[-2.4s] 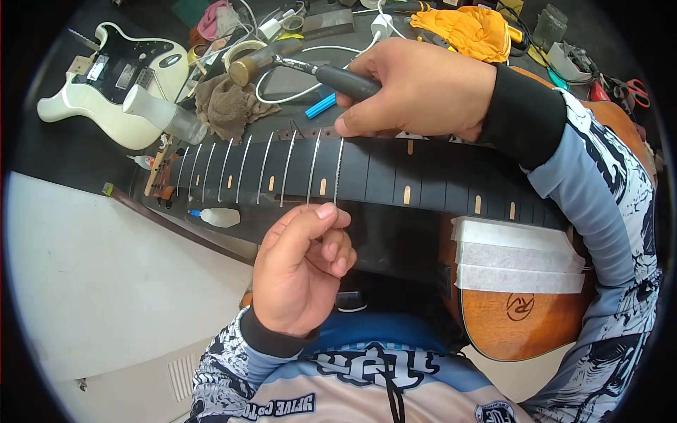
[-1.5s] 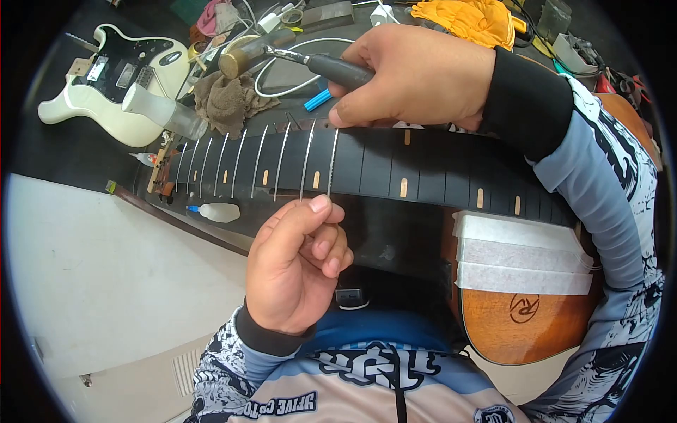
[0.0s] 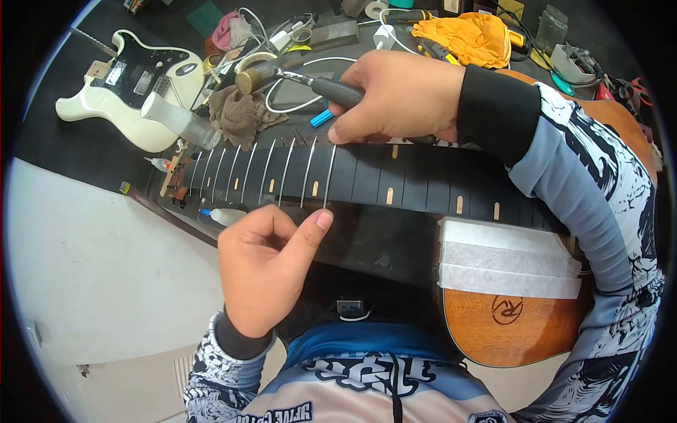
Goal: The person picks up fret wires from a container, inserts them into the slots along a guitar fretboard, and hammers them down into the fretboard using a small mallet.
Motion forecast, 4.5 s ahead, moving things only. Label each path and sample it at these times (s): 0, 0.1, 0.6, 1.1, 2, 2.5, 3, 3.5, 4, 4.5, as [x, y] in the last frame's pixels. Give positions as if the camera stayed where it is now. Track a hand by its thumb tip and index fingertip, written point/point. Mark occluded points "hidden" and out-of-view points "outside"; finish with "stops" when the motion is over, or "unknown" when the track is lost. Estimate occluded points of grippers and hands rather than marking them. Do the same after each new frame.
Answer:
small metal mallet with black handle: [305, 81] [304, 81] [312, 79] [327, 76] [428, 61] [369, 175] [359, 161] [352, 141] [349, 141] [359, 122]
silver fret wire: [329, 177] [328, 177] [329, 175] [328, 178] [343, 183] [331, 181] stops
left hand: [322, 217]/[297, 250] [321, 215]/[294, 232] [322, 221]/[320, 138] [328, 227]/[332, 145] [329, 223]/[341, 145] [332, 206]/[339, 139] [329, 205]/[330, 143] [329, 209]/[326, 159] [325, 213]/[332, 149] [323, 213]/[326, 150]
right hand: [335, 141]/[349, 130] [334, 142]/[348, 131] [333, 144]/[354, 128] [334, 140]/[361, 124] [473, 129]/[468, 89] [453, 204]/[374, 172] [439, 193]/[358, 162] [436, 179]/[364, 149] [412, 182]/[352, 146] [420, 156]/[389, 110]

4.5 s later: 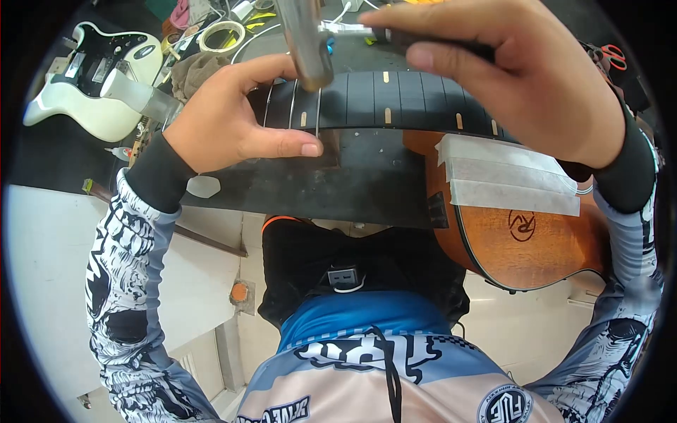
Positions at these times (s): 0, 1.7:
left hand: [313, 150]/[310, 87] [312, 154]/[318, 75]

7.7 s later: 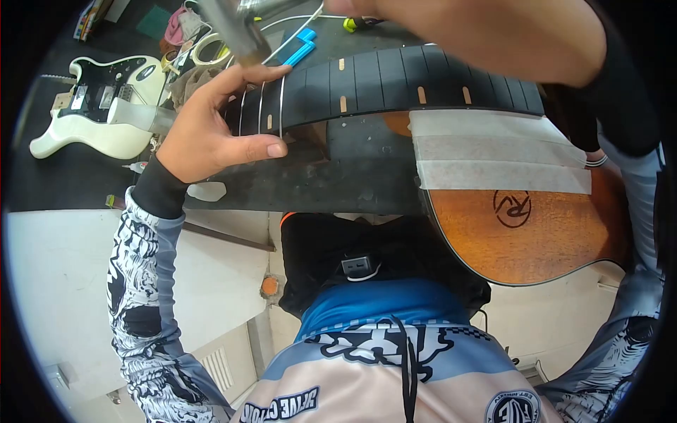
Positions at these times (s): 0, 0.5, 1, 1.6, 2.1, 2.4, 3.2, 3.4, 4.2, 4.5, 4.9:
small metal mallet with black handle: [270, 8] [287, 33] [287, 31] [274, 31] [263, 31] [264, 22] [239, 42] [255, 47] [235, 84] [230, 67] hidden
left hand: [282, 150]/[279, 72] [283, 142]/[259, 48] [283, 141]/[258, 40] [281, 146]/[277, 72] [279, 144]/[273, 58] [286, 138]/[264, 41] [284, 140]/[279, 66] [280, 142]/[277, 68] [277, 147]/[268, 64] [279, 149]/[276, 71] [278, 146]/[274, 70]
right hand: outside [338, 29]/[293, 18] [347, 30]/[322, 21] outside [294, 36]/[278, 22] [297, 27]/[278, 12] [265, 10]/outside [280, 46]/[279, 30] [276, 92]/[278, 77] [281, 17]/[298, 16] outside

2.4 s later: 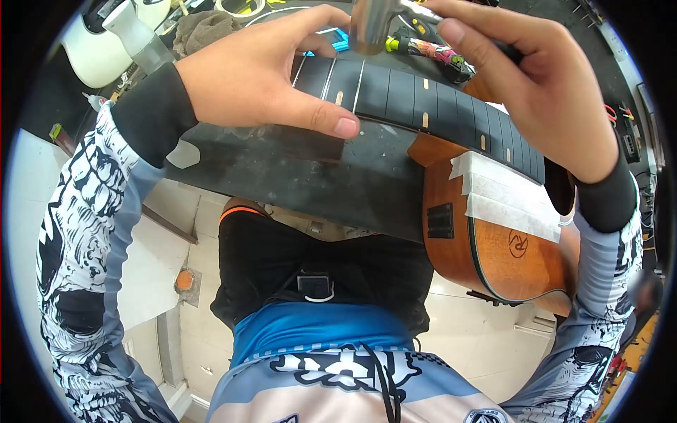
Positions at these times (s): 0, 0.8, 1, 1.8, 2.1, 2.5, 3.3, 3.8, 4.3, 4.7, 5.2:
small metal mallet with black handle: [415, 13] [406, 14] [431, 35] [425, 58] [406, 32] hidden hidden [508, 13] [444, 42] [453, 34] [450, 25]
left hand: [341, 132]/[359, 21] [343, 133]/[358, 54] [341, 134]/[358, 54] [328, 137]/[350, 45] [335, 140]/[351, 56] [352, 138]/[349, 55] [360, 139]/[357, 54] [367, 141]/[385, 64] [379, 128]/[374, 64] [392, 119]/[386, 62] [382, 125]/[383, 63]
right hand: [451, 45]/[427, 14] [482, 27]/[467, 12] [473, 63]/[455, 40] [474, 105]/[454, 85] [504, 53]/[481, 47] [525, 30]/[523, 28] [520, 51]/[521, 49] [535, 40]/[532, 19] [451, 64]/[459, 52] [463, 56]/[469, 51] [449, 61]/[458, 55]

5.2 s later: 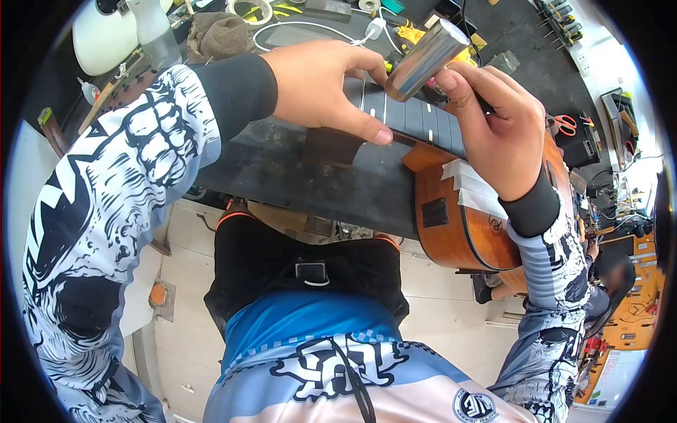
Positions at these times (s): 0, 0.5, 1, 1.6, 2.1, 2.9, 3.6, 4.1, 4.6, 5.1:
small metal mallet with black handle: [436, 63] [412, 77] [428, 72] [412, 71] [486, 36] [468, 66] [478, 58] [482, 57] [478, 62] [478, 60]
small glue bottle with blue tip: [204, 150] [204, 150] [204, 150] [204, 150] [204, 150] [204, 150] outside [380, 59] [377, 59] [375, 54]
left hand: [376, 135]/[376, 86] [369, 138]/[369, 85] [373, 142]/[372, 89] [369, 143]/[371, 89] [373, 135]/[374, 86] [148, 153]/[118, 105] [274, 6]/outside [376, 61]/[372, 49] [367, 59]/[367, 33] [388, 141]/[389, 79]
right hand: [433, 90]/[438, 85] [433, 78]/[436, 75] [433, 94]/[436, 86] [425, 87]/[430, 83] [504, 52]/[500, 50] [488, 69]/[487, 71] [481, 62]/[481, 64] [485, 62]/[486, 66] [490, 66]/[490, 73] [491, 63]/[493, 68]

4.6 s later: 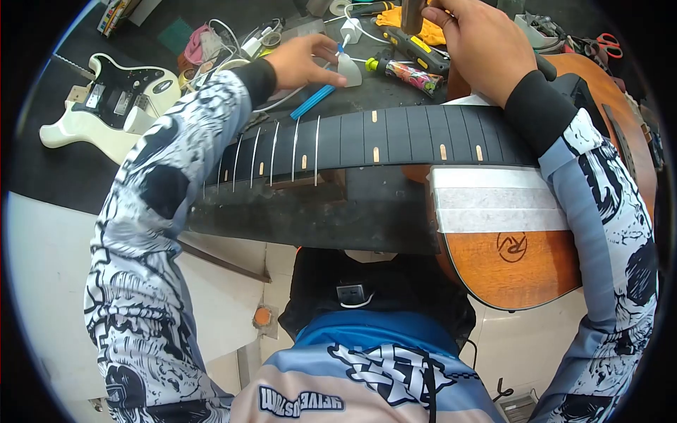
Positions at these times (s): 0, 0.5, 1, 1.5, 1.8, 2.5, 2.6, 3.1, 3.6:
small metal mallet with black handle: [421, 15] [417, 14] [342, 26] [310, 59] [312, 68] [303, 71] [306, 37] [447, 4] [426, 9]
left hand: [338, 75]/[331, 46] [316, 188]/[315, 109] [310, 182]/[298, 106] [329, 162]/[305, 114] [327, 155]/[307, 114] [320, 158]/[303, 109] [321, 157]/[305, 100] [313, 174]/[309, 105] [313, 189]/[305, 101]
right hand: [436, 11]/[449, 18] [430, 7]/[447, 10] [317, 48]/[372, 37] [293, 95]/[334, 76] [296, 86]/[333, 73] [288, 92]/[328, 74] [285, 64]/[330, 47] [423, 22]/[453, 21] [415, 17]/[446, 25]

